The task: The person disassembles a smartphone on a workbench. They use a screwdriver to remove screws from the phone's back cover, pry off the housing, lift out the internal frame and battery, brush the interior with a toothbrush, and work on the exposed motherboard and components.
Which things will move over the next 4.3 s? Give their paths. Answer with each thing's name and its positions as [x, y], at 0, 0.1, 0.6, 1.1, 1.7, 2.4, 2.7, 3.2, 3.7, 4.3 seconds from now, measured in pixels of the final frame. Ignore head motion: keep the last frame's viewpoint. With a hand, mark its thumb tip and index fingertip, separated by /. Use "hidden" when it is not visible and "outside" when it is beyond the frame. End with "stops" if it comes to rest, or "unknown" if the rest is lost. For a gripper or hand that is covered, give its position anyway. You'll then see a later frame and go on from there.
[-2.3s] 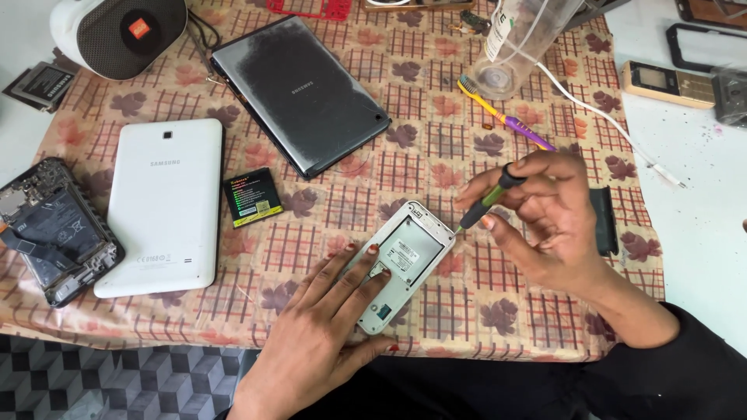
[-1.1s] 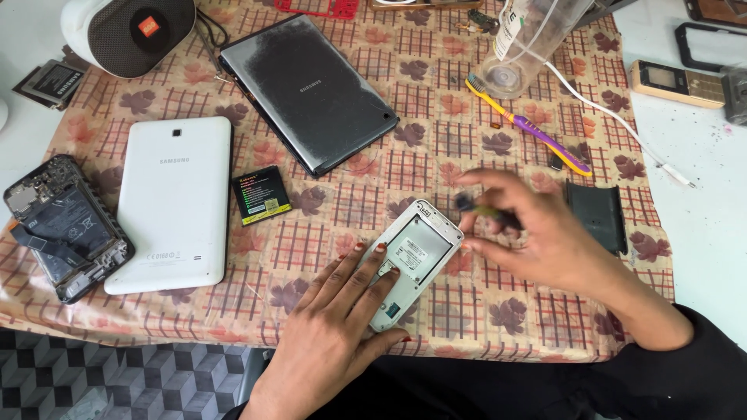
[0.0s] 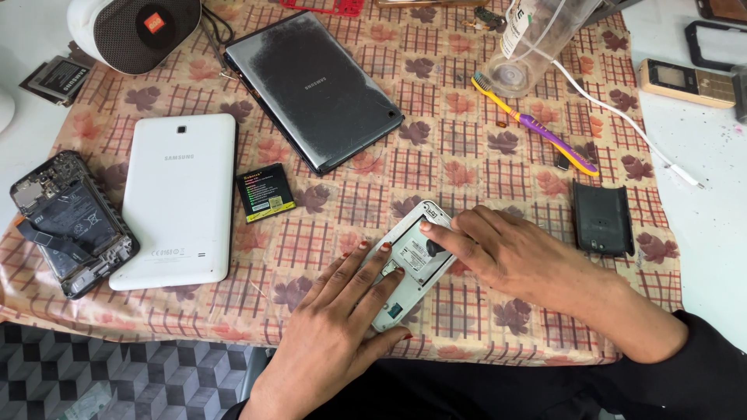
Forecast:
green and black screwdriver: [437, 246] [440, 241] [492, 186] [512, 178] [488, 270] [487, 277] [486, 282] [491, 295] [491, 300] [483, 285]
left hand: [406, 335]/[395, 274] [406, 334]/[394, 273] [409, 314]/[381, 269] [428, 359]/[402, 288] [431, 324]/[410, 286] stops
right hand: [460, 270]/[437, 224] [480, 259]/[437, 221] [522, 199]/[491, 151] [512, 197]/[503, 143] [479, 299]/[519, 239] [463, 325]/[500, 245] [528, 288]/[503, 274] [533, 274]/[486, 285] [505, 297]/[479, 308] [486, 315]/[497, 273]

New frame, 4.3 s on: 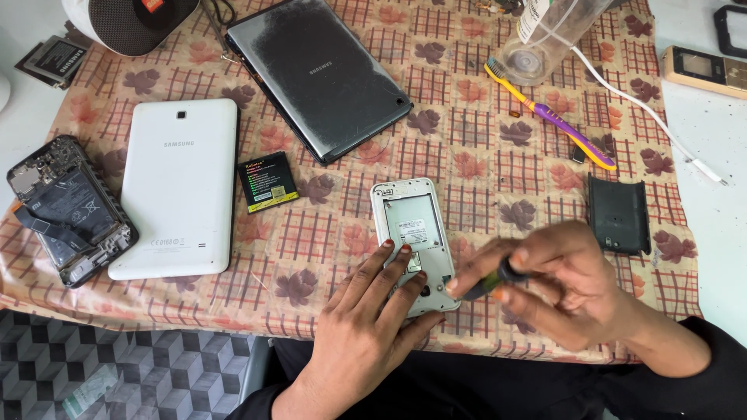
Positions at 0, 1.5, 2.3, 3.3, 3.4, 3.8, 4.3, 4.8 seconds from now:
green and black screwdriver: [490, 281] [500, 271] [514, 267] [524, 169] [542, 165] [505, 210] [492, 228] [463, 249]
smartphone body: [414, 246] [416, 247] [415, 246] [415, 246] [416, 246] [400, 270] [412, 273] [415, 281]
white phone midframe: [416, 250] [416, 250] [417, 250] [415, 249] [416, 249] [400, 274] [413, 276] [416, 283]
left hand: [435, 317]/[416, 279] [435, 316]/[416, 278] [435, 315]/[416, 277] [438, 315]/[417, 273] [434, 316]/[413, 259] [418, 362]/[399, 268] [444, 341]/[404, 273] [460, 349]/[408, 279]
right hand: [492, 311]/[506, 270] [507, 291]/[545, 243] [523, 284]/[555, 249] [505, 193]/[506, 179] [522, 179]/[522, 166] [490, 233]/[491, 219] [484, 242]/[482, 225] [458, 262]/[457, 242]

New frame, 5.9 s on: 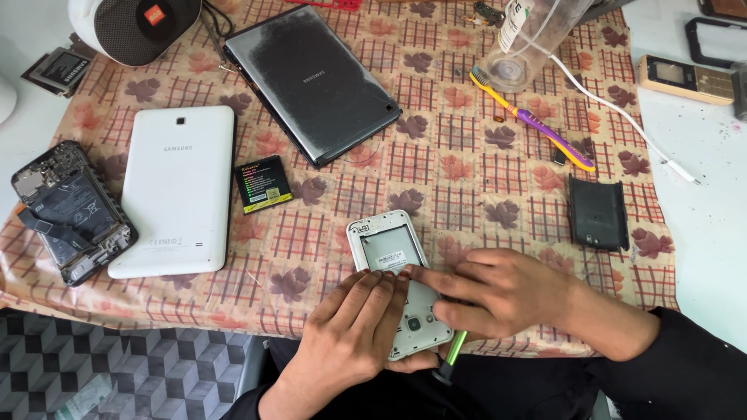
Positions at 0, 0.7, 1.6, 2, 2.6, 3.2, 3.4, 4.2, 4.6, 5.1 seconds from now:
green and black screwdriver: [460, 337] [473, 356] [483, 310] [474, 294] [476, 313] [475, 315] [475, 314] [498, 256] [491, 203] [465, 221]
smartphone body: [399, 283] [399, 279] [398, 276] [400, 276] [400, 276] [404, 276] [406, 276] [440, 279] [424, 302] [427, 299]
white phone midframe: [400, 286] [400, 282] [398, 279] [415, 241] [410, 255] [292, 198] stops
teal circuit board with SIM slots: hidden hidden hidden [409, 309] [409, 309] [406, 302] [407, 302] [407, 284] [387, 294] [390, 289]
teal L-shaped circuit board: hidden hidden hidden [378, 220] [378, 220] [385, 220] [386, 220] [442, 266] [481, 299] [485, 294]
left hand: [427, 339]/[394, 282] [437, 345]/[399, 276] [418, 354]/[398, 271] [369, 291]/[374, 251] [369, 315]/[406, 274] [280, 266]/[290, 221] [283, 261]/[286, 218] [416, 322]/[393, 262] [382, 330]/[369, 244] [387, 327]/[387, 251]
right hand: [442, 317]/[450, 305] [456, 334]/[441, 305] [454, 296]/[430, 269] [468, 248]/[440, 249] [457, 277]/[441, 267] [474, 283]/[419, 288] [480, 278]/[421, 281] [474, 257]/[465, 247] [479, 219]/[471, 209] [473, 241]/[458, 208]

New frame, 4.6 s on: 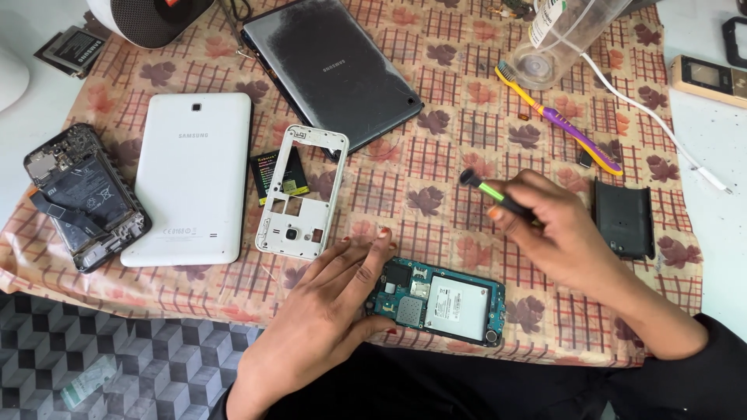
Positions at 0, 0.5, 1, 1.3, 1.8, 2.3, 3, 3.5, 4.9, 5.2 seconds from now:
green and black screwdriver: [508, 203] [481, 221] [481, 222] [481, 223] [483, 223] [483, 223] [554, 181] [534, 236] [525, 276] [522, 277]
smartphone body: [437, 302] [440, 299] [443, 293] [443, 292] [441, 290] [439, 291] [440, 288] [443, 288] [446, 290] [440, 293]
teal circuit board with SIM slots: [405, 295] [408, 291] [415, 282] [415, 281] [415, 281] [416, 283] [417, 281] [418, 281] [419, 282] [413, 281]
teal L-shaped circuit board: [496, 301] [500, 297] [501, 292] [502, 291] [500, 290] [500, 292] [501, 288] [505, 288] [506, 297] [501, 299]
left hand: [391, 327]/[382, 240] [396, 325]/[400, 248] [383, 318]/[407, 282] [387, 321]/[403, 290] [379, 318]/[397, 291] [380, 322]/[399, 295] [383, 318]/[399, 291] [396, 320]/[408, 289] [415, 322]/[402, 260] [417, 327]/[402, 240]
right hand: [493, 218]/[485, 208] [486, 240]/[472, 207] [489, 241]/[474, 211] [486, 249]/[473, 207] [608, 181]/[626, 160] [492, 246]/[481, 224] [551, 195]/[555, 187] [541, 238]/[532, 228] [539, 294]/[506, 283] [539, 293]/[507, 282]

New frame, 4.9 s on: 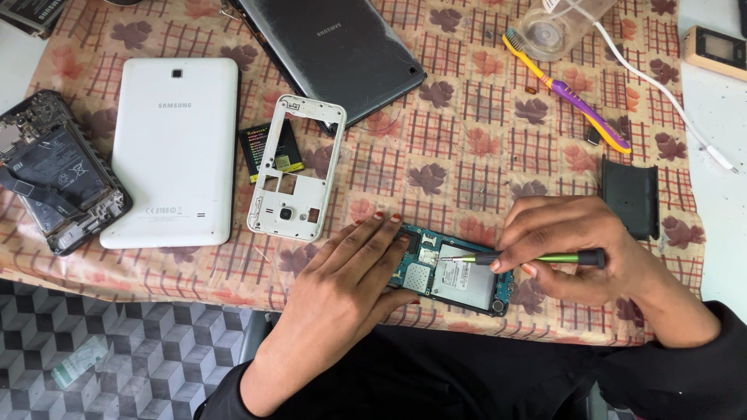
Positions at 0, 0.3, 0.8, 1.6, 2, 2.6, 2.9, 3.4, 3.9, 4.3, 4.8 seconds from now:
green and black screwdriver: [528, 258] [525, 259] [537, 240] [527, 296] [513, 298] [508, 262] [505, 280] [537, 258] [602, 156] [622, 147] [611, 181]
smartphone body: [445, 271] [439, 274] [435, 273] [435, 272] [432, 270] [432, 270] [440, 285] [443, 286] [439, 277] stops
teal circuit board with SIM slots: [418, 264] [413, 263] [378, 220] [327, 201] stops
teal L-shaped circuit board: [504, 278] [499, 280] [498, 276] [497, 270] [487, 263] [493, 277] [502, 293] [519, 300] [581, 207] stops
left hand: [412, 303]/[400, 240] [415, 309]/[400, 221] [347, 249]/[372, 218] [391, 269]/[375, 222] [398, 285]/[385, 229] [397, 287]/[385, 231] [405, 303]/[399, 246] [406, 302]/[398, 247] [393, 291]/[384, 242] [455, 368]/[455, 324] outside/[506, 401]
right hand: [538, 274]/[506, 264] [538, 274]/[507, 263] [544, 256]/[522, 241] [525, 320]/[503, 296] [517, 313]/[480, 297] [493, 316]/[445, 234] [507, 342]/[445, 256] [527, 270]/[526, 261] [595, 170]/[615, 150] [611, 148]/[617, 123] [597, 166]/[594, 165]

